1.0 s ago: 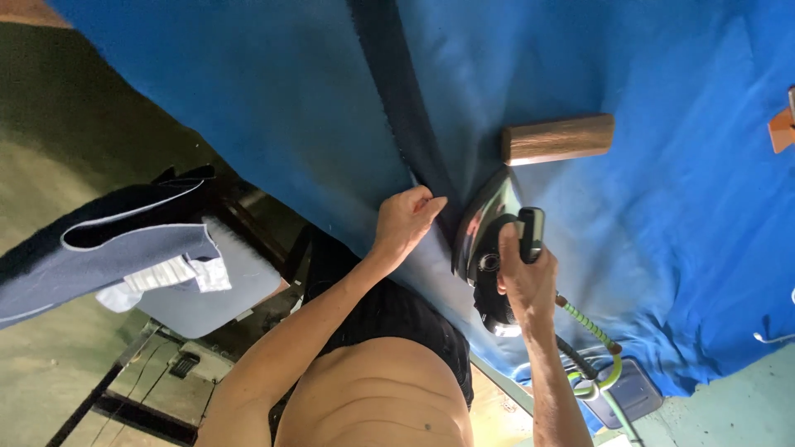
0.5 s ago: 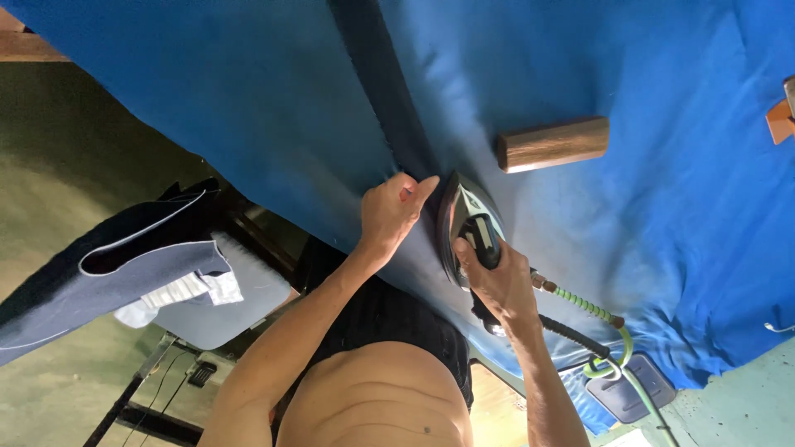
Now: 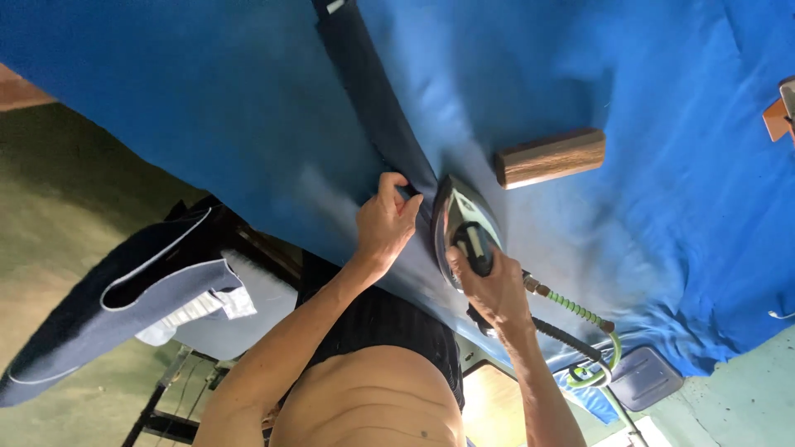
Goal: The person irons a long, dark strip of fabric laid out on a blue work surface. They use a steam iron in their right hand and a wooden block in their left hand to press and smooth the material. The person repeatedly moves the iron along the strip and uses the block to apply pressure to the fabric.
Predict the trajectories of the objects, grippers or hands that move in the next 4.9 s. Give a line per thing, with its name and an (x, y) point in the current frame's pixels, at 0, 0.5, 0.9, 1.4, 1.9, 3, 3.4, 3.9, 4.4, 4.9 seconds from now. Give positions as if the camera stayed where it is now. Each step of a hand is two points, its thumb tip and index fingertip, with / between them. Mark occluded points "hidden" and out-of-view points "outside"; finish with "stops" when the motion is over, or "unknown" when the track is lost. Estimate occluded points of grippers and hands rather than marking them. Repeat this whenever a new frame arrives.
steam iron with black handle: (467, 246) (465, 239) (453, 238) (492, 259) (462, 242) (459, 235) (451, 235) (466, 242) (462, 232) (456, 228)
left hand: (421, 202)/(408, 190) (416, 182)/(410, 196) (415, 180)/(405, 182) (435, 211)/(423, 217) (427, 187)/(408, 195) (415, 193)/(402, 179) (410, 172)/(401, 178) (405, 171)/(399, 173) (423, 179)/(406, 187) (414, 190)/(407, 187)
right hand: (439, 251)/(468, 272) (461, 233)/(468, 263) (437, 239)/(457, 267) (490, 258)/(501, 287) (436, 250)/(462, 260) (435, 239)/(457, 258) (427, 237)/(449, 257) (465, 235)/(470, 264) (440, 235)/(461, 256) (435, 232)/(455, 254)

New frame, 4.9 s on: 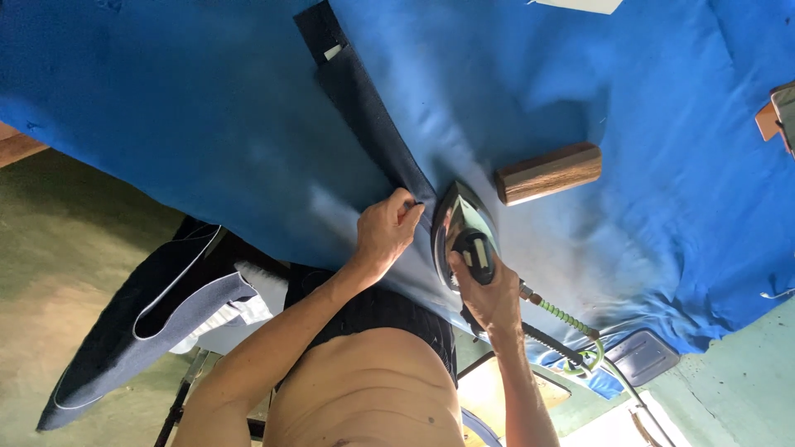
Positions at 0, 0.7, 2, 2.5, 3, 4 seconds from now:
steam iron with black handle: (465, 250) (450, 250) (462, 268) (496, 330) (544, 350) (592, 324)
long dark fabric strip: (381, 139) (384, 140) (405, 177) stops
wooden block: (549, 174) (549, 174) (522, 186) (485, 258) (482, 269) (488, 271)
left hand: (422, 211)/(415, 209) (410, 183)/(401, 183) (511, 209)/(571, 201) (484, 285)/(520, 269) (482, 282)/(514, 280) (488, 283)/(522, 286)
right hand: (446, 256)/(465, 272) (419, 255)/(445, 277) (430, 264)/(433, 266) (461, 344)/(468, 336) (564, 339)/(541, 364) (632, 313)/(603, 328)

